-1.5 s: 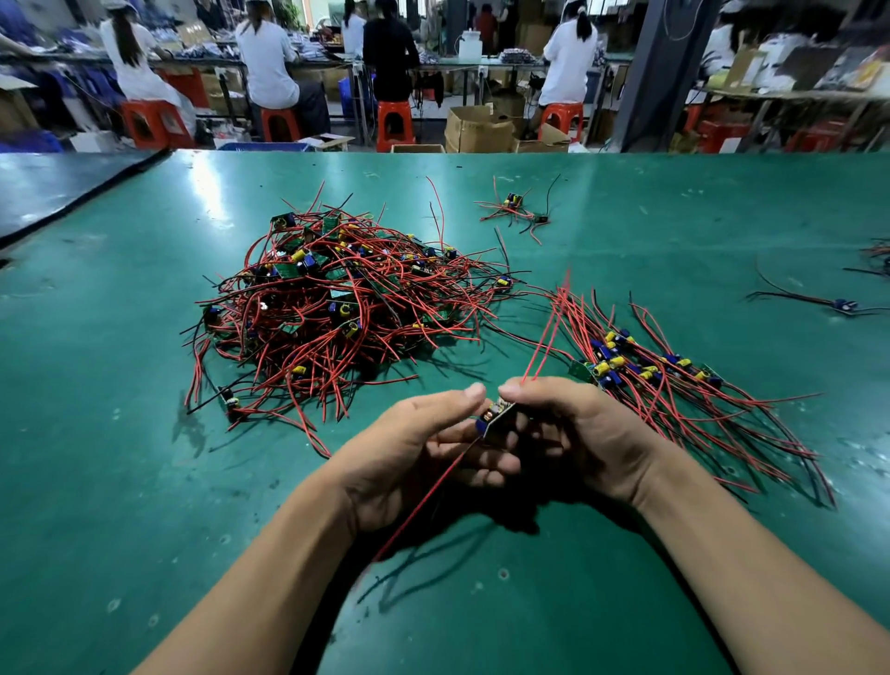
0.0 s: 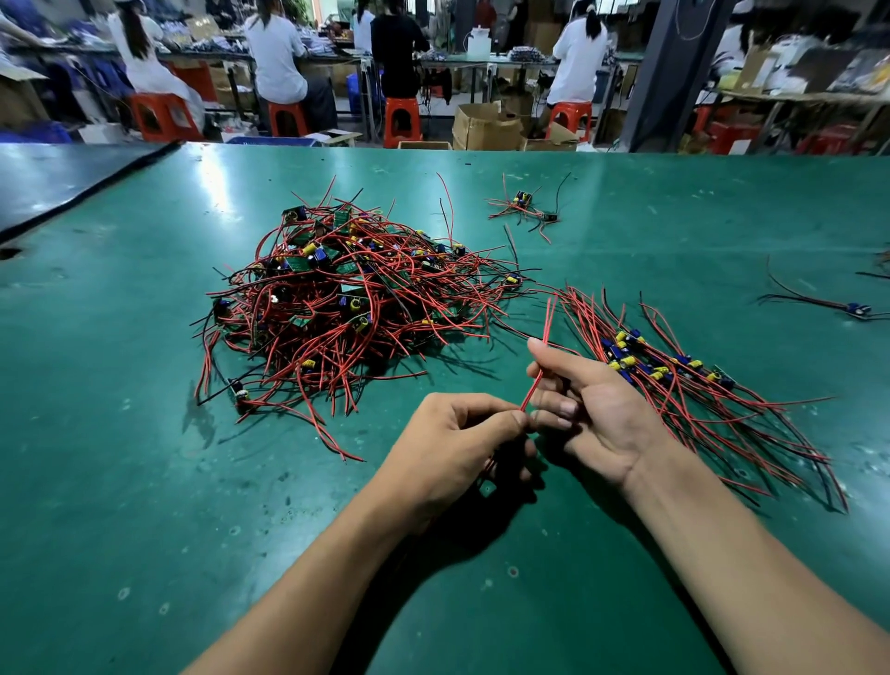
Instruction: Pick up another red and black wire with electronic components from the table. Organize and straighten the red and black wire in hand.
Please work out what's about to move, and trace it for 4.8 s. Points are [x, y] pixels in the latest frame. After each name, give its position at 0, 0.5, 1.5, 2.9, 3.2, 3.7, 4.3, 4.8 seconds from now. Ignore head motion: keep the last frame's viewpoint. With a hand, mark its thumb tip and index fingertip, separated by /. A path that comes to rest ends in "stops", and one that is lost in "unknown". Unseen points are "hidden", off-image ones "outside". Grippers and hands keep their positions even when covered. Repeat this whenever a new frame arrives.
small circuit board with red and black wires: [509, 448] [507, 453] [502, 453] [508, 383] [605, 353] [586, 349] stops
left hand: [521, 419]/[537, 437] [522, 424]/[532, 441] [518, 424]/[532, 439] [426, 330]/[482, 344] [437, 339]/[498, 364] [433, 336]/[470, 351] [434, 347]/[472, 385] [432, 346]/[476, 383]
right hand: [528, 343]/[536, 371] [566, 323]/[573, 357] [569, 326]/[560, 351] [497, 384]/[504, 352] [585, 354]/[599, 327] [535, 368]/[558, 399] [500, 360]/[512, 366] [468, 311]/[462, 322]

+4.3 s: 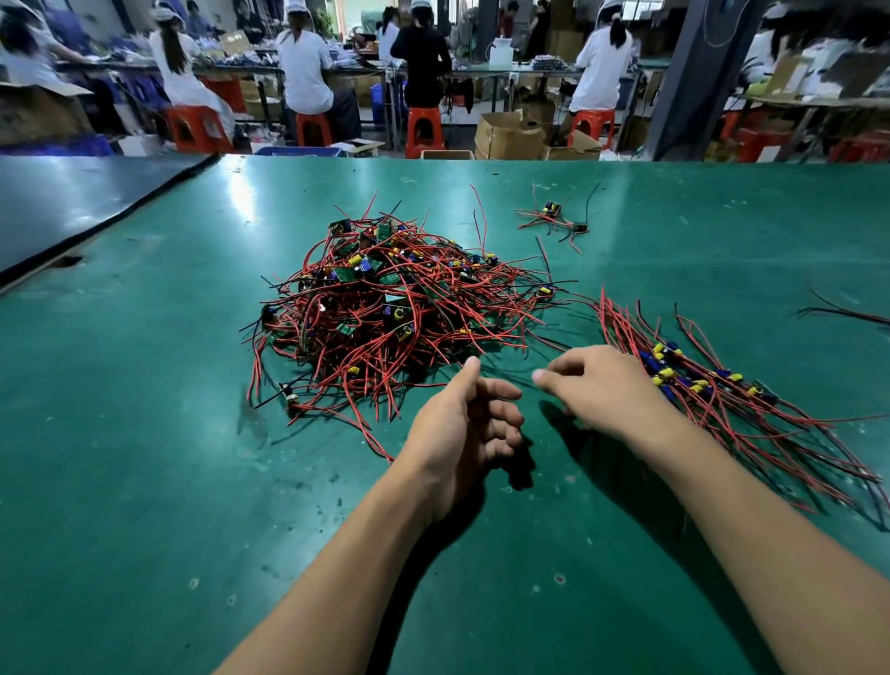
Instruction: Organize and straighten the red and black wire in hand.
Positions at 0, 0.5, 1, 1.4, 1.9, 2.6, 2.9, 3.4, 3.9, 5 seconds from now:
small circuit board with red and black wires: hidden hidden [460, 369] [494, 420] [510, 426] [556, 423] [553, 425] [541, 421] [534, 425] [543, 437]
left hand: [478, 358]/[516, 396] [476, 357]/[519, 394] [492, 367]/[511, 379] [506, 384]/[525, 385] [530, 393]/[541, 409] [549, 413]/[565, 409] [550, 412]/[560, 412] [539, 401]/[544, 408] [536, 398]/[545, 412] [550, 415]/[560, 427]
right hand: [539, 371]/[550, 377] [508, 323]/[501, 334] [551, 382]/[550, 396] [595, 354]/[567, 405] [532, 376]/[502, 377] [551, 358]/[544, 377] [549, 363]/[563, 390] [537, 377]/[530, 385] [529, 380]/[534, 394] [619, 323]/[623, 353]

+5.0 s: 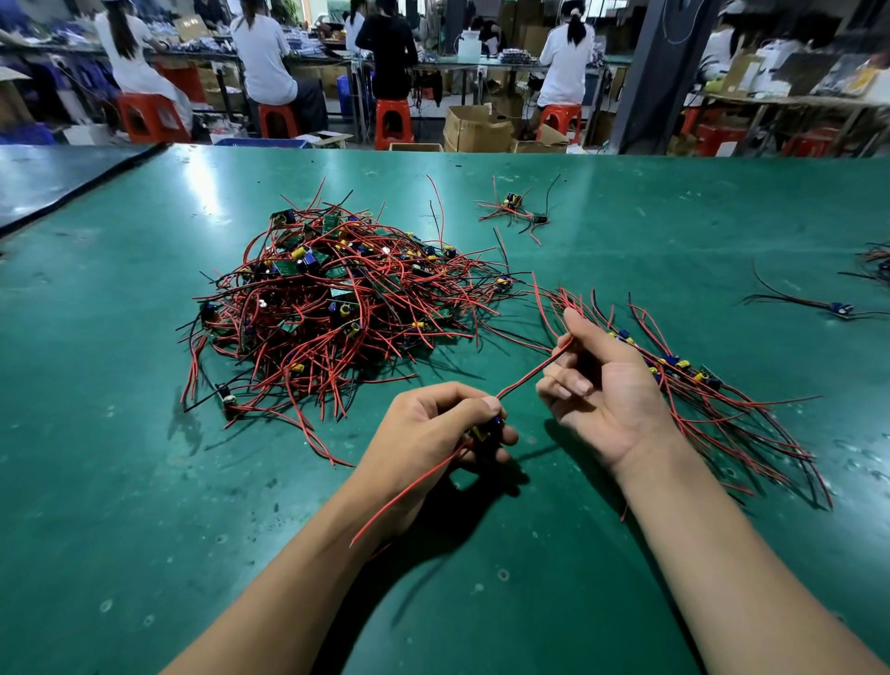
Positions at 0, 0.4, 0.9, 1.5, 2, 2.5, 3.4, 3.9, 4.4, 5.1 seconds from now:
small circuit board with red and black wires: [488, 430] [492, 436] [472, 418] [477, 426] [488, 437] [487, 437] [480, 415] [478, 372] [453, 348] [468, 360]
left hand: [495, 407]/[503, 419] [500, 412]/[507, 425] [477, 394]/[485, 403] [482, 404]/[488, 414] [494, 415]/[498, 428] [493, 416]/[498, 428] [460, 363]/[493, 398] [475, 378]/[481, 362] [462, 365]/[455, 342] [479, 387]/[463, 345]
right hand: [564, 311]/[567, 342] [570, 312]/[587, 345] [561, 303]/[534, 330] [489, 360]/[478, 371] [542, 332]/[537, 341] [559, 319]/[547, 328] [525, 334]/[505, 352] [477, 399]/[480, 396] [465, 352]/[448, 377] [465, 359]/[452, 383]

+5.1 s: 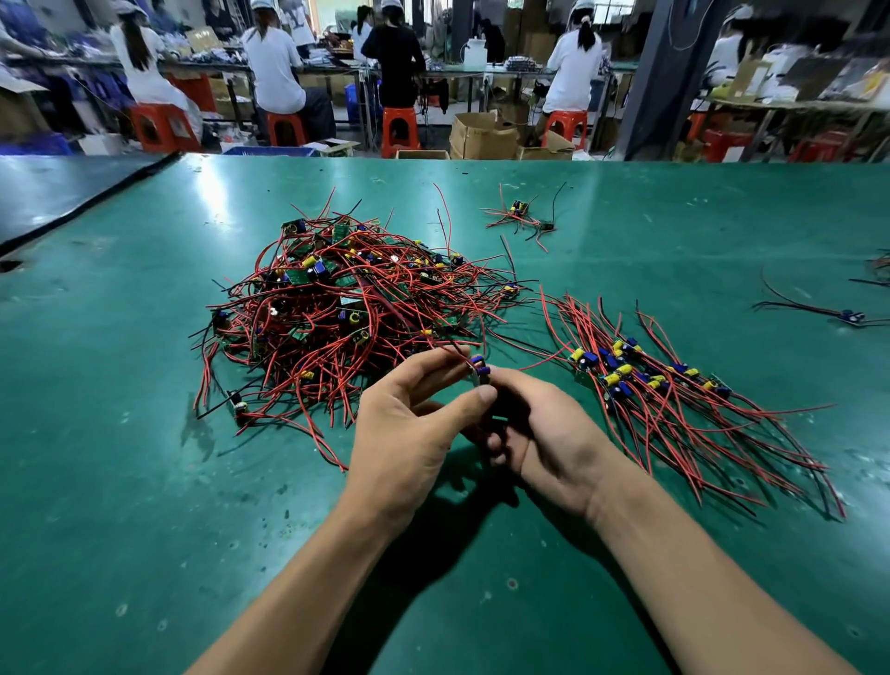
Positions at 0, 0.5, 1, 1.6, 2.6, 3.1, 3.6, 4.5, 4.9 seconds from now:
small circuit board with red and black wires: [478, 369] [491, 405] [510, 420] [492, 433] [493, 441] [486, 446] [484, 448] stops
left hand: [490, 396]/[474, 354] [489, 385]/[494, 408] [503, 421]/[496, 407] [500, 411]/[497, 408] [499, 420]/[510, 437] [499, 423]/[508, 437] [495, 426]/[509, 439] [501, 425]/[511, 437] [503, 432]/[514, 444]
right hand: [475, 368]/[462, 391] [485, 382]/[481, 407] [491, 374]/[504, 400] [482, 377]/[471, 395] [528, 351]/[511, 361] [562, 341]/[545, 341] [576, 327]/[568, 341] [520, 350]/[516, 364] [553, 334]/[572, 350]

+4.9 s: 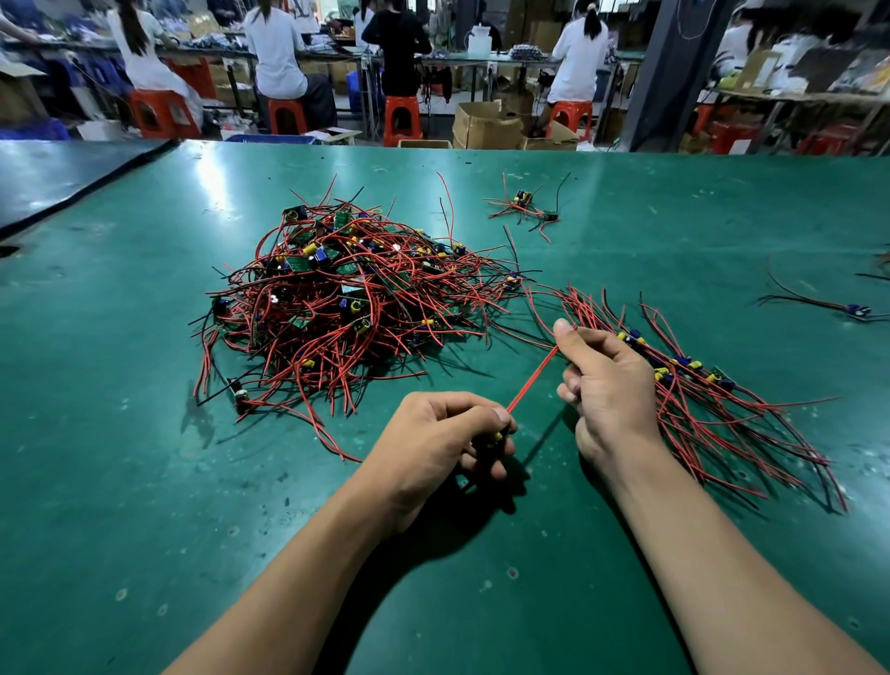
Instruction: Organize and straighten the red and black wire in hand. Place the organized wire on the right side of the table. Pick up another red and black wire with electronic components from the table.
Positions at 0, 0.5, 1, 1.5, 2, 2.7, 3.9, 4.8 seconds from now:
small circuit board with red and black wires: [489, 443] [486, 434] [489, 404] [497, 396] [636, 344] [624, 342] stops
small circuit board with red and black wires: hidden hidden hidden hidden hidden hidden [396, 347] [505, 355]
left hand: [504, 422]/[516, 434] [498, 404]/[509, 417] [438, 343]/[486, 373] [431, 336]/[475, 342] [436, 343]/[490, 370] [409, 337]/[406, 330] [400, 355]/[391, 338] [475, 383]/[456, 369]
right hand: [556, 324]/[575, 339] [565, 312]/[585, 333] [544, 315]/[546, 341] [480, 373]/[498, 373] [603, 331]/[614, 315] [548, 372]/[566, 389] [495, 382]/[499, 388] [495, 364]/[495, 352]

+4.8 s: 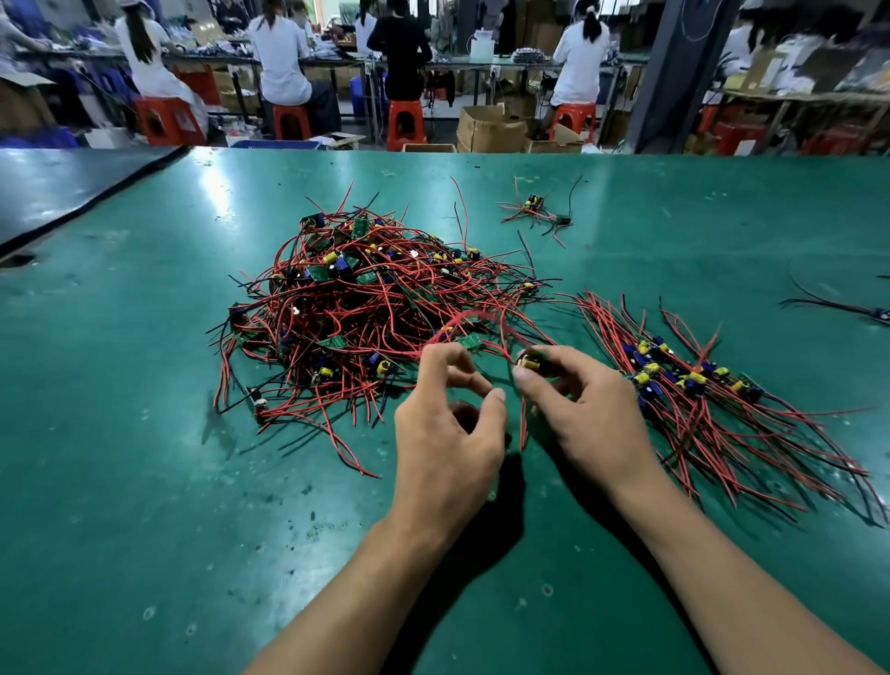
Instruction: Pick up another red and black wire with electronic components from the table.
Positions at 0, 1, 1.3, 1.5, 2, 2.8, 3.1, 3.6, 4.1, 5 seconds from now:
small circuit board with red and black wires: [530, 363] [507, 393] [501, 377] [505, 381] [509, 403] [510, 436] [498, 436] [502, 431] [497, 438] [490, 439]
left hand: [503, 392]/[485, 378] [498, 368]/[507, 393] [511, 385]/[509, 382] [510, 392]/[513, 380] [507, 380]/[509, 390] [517, 415]/[532, 418] [512, 415]/[528, 419] [519, 415]/[527, 422] [514, 415]/[527, 422] [516, 405]/[522, 428]
right hand: [519, 372]/[519, 360] [504, 359]/[495, 394] [511, 350]/[507, 412] [508, 362]/[496, 391] [508, 390]/[504, 376] [507, 391]/[522, 391] [500, 400]/[481, 392] [532, 361]/[537, 372] [543, 358]/[540, 361] [552, 348]/[548, 357]

